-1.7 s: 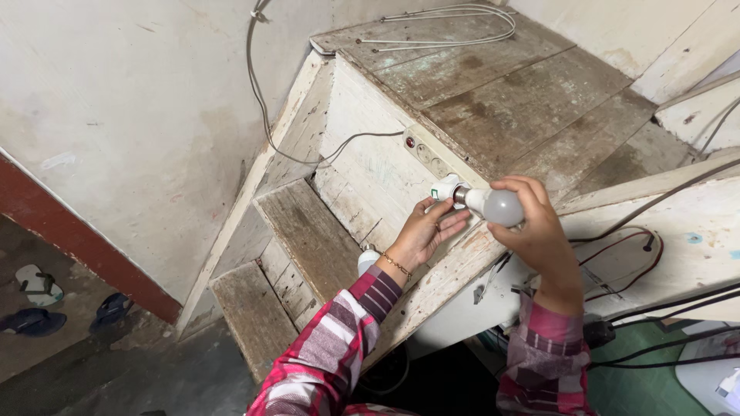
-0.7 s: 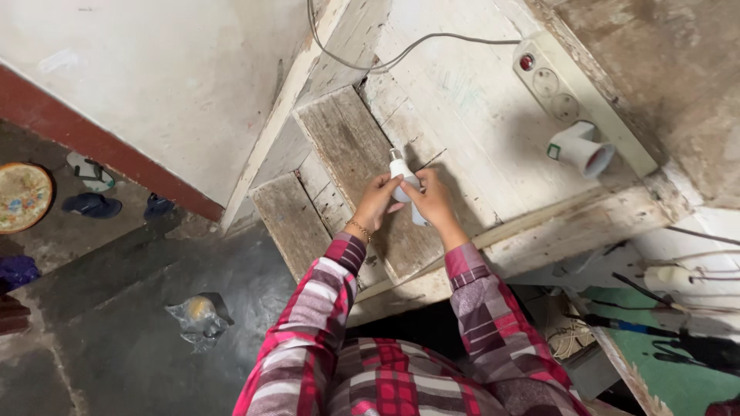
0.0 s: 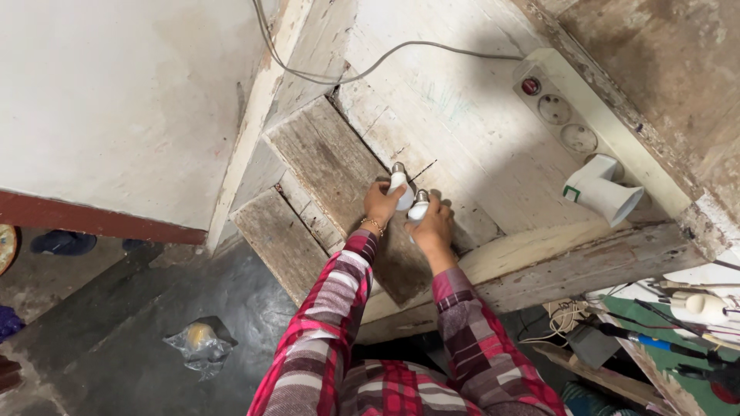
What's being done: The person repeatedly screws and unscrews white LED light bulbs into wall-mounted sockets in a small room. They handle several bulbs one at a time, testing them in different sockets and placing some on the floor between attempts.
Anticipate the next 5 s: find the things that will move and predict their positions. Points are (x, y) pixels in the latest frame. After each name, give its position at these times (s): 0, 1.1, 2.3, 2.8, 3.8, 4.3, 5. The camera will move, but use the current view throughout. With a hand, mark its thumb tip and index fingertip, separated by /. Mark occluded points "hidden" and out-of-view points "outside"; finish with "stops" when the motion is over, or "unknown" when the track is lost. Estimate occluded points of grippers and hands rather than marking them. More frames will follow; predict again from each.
small round LED bulb: (400, 191) hidden (424, 229) stops
large white LED bulb with printed top: (419, 209) (587, 354) outside hidden outside hidden outside
left hand: (405, 186)/(389, 184) (451, 192)/(445, 163) (562, 179)/(565, 142) (569, 177)/(571, 137) (580, 176)/(567, 138) (583, 182)/(568, 143) (585, 180)/(569, 142)
right hand: (407, 224)/(433, 192) (457, 228)/(509, 182) (641, 220)/(722, 169) (666, 215)/(730, 182) (669, 214)/(723, 207) (659, 262)/outside (654, 228)/(721, 195)

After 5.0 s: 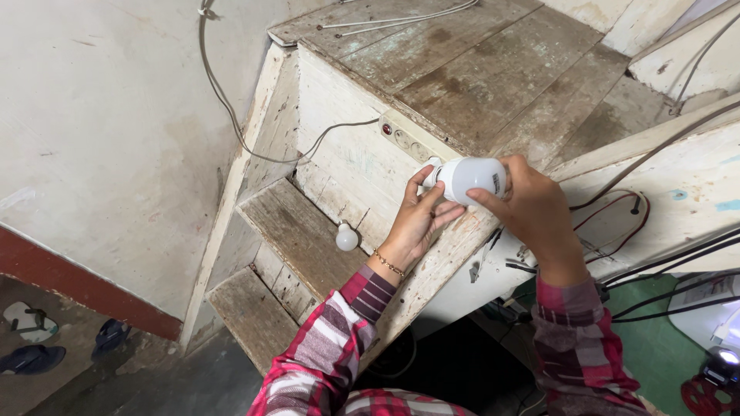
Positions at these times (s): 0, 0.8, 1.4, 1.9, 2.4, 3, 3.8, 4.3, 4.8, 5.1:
left hand: (438, 184)/(431, 170) (436, 184)/(433, 168) (431, 181)/(432, 167) (430, 182)/(431, 168) (434, 183)/(433, 168) (436, 186)/(435, 169) (434, 185)/(434, 168) (433, 183)/(436, 168) (434, 179)/(450, 185) (437, 175)/(454, 186)
right hand: (469, 193)/(498, 167) (471, 213)/(478, 161) (472, 210)/(487, 158) (473, 215)/(476, 160) (468, 216)/(475, 163) (472, 213)/(479, 159) (477, 184)/(497, 150) (466, 204)/(484, 156) (465, 208)/(466, 167) (463, 207)/(465, 170)

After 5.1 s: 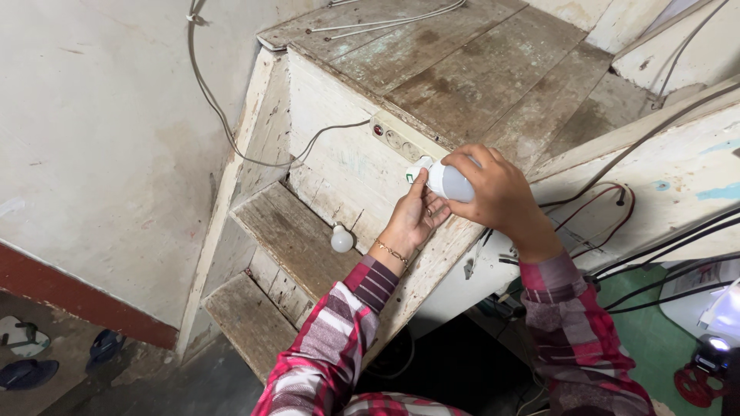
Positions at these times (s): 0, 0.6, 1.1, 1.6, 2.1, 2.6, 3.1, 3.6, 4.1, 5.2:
large white LED bulb with printed top: (452, 180) (452, 178) (452, 174) (421, 204) (421, 204) (421, 204) hidden hidden hidden hidden
large white LED bulb with ribbed neck: hidden hidden hidden hidden hidden hidden (613, 282) (613, 282) (613, 282) (633, 268)
left hand: (423, 171)/(440, 181) (423, 172)/(438, 181) (422, 171)/(440, 178) (390, 215)/(406, 219) (460, 293)/(469, 297) outside/(724, 409) (657, 339)/(649, 331) (618, 305)/(609, 301) (607, 282)/(595, 277) (623, 273)/(607, 270)
right hand: (447, 201)/(447, 164) (448, 192)/(456, 157) (442, 189)/(460, 148) (448, 228)/(476, 194) (630, 399)/(614, 355) outside outside (706, 318)/(696, 316) (642, 291)/(639, 288) (623, 273)/(636, 257)

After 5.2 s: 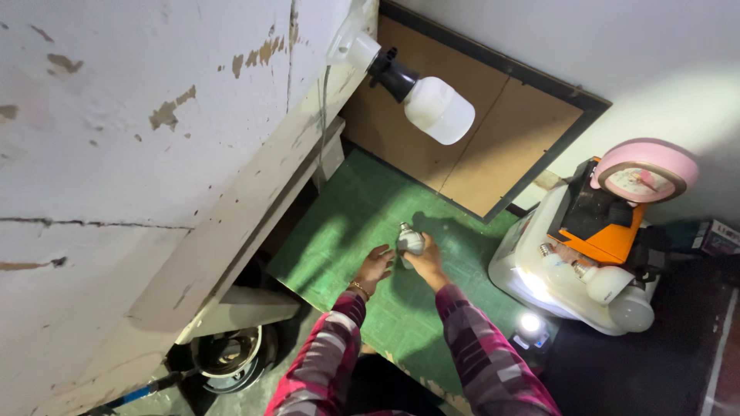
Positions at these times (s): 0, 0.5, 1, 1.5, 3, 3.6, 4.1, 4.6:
large white LED bulb with ribbed neck: (410, 240) (415, 243) (430, 266) stops
left hand: (395, 249)/(390, 242) (387, 249)/(387, 242) (381, 234)/(382, 224) (395, 113)/(400, 99) (423, 121)/(418, 110) (433, 126)/(416, 107) (436, 129)/(417, 106) (437, 130)/(418, 105)
right hand: (399, 247)/(422, 223) (401, 255)/(428, 228) (419, 236)/(445, 216) (470, 99)/(451, 92) (450, 156)/(462, 115) (455, 156)/(466, 111) (459, 153)/(462, 119) (451, 162)/(460, 123)

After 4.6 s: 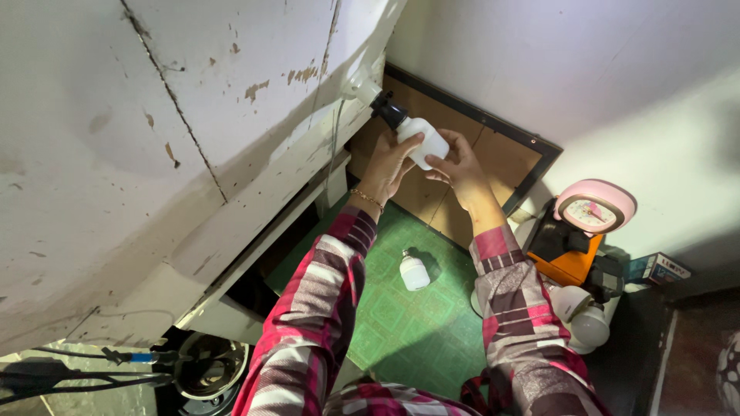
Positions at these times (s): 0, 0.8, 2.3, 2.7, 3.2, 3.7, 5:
large white LED bulb with ribbed neck: (413, 272) (413, 272) (412, 271) (413, 267) (414, 249) (415, 246) (421, 200)
smooth white cylindrical LED bulb: (422, 142) (408, 191) (380, 280) (379, 280) (375, 280) (367, 288) (357, 295)
left hand: (420, 138)/(407, 125) (406, 192)/(398, 179) (390, 277)/(369, 275) (388, 278)/(365, 275) (385, 279)/(359, 274) (379, 288)/(354, 282) (368, 231)/(357, 226)
right hand: (429, 156)/(435, 135) (417, 201)/(418, 184) (406, 285)/(423, 259) (407, 276)/(425, 256) (408, 260)/(427, 241) (410, 259)/(430, 236) (416, 222)/(437, 189)

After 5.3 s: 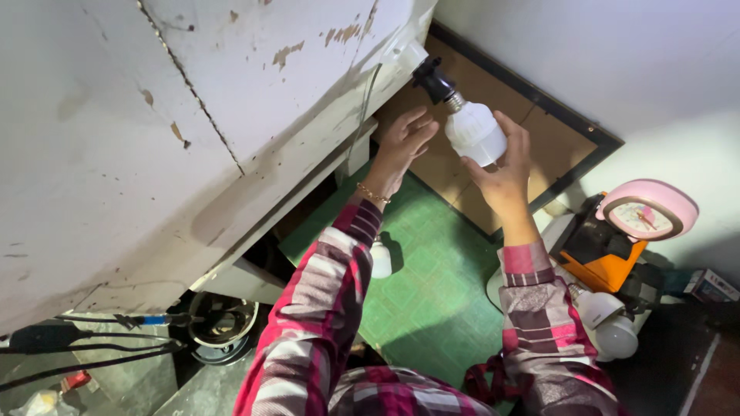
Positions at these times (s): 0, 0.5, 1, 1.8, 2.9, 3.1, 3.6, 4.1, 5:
large white LED bulb with ribbed neck: (474, 132) (468, 117) (463, 119) (462, 119) (464, 118) (462, 119) (461, 117) (465, 115) (468, 114)
left hand: (431, 128)/(425, 112) (456, 124)/(448, 108) (455, 125)/(442, 108) (462, 127)/(446, 110) (462, 126)/(444, 105) (462, 126)/(445, 104) (465, 122)/(450, 101) (460, 120)/(445, 105) (459, 129)/(447, 109)
right hand: (463, 161)/(496, 114) (458, 141)/(496, 102) (467, 141)/(493, 108) (500, 122)/(465, 124) (479, 127)/(481, 108) (478, 125)/(482, 104) (450, 132)/(484, 95) (455, 131)/(485, 93) (456, 129)/(495, 92)

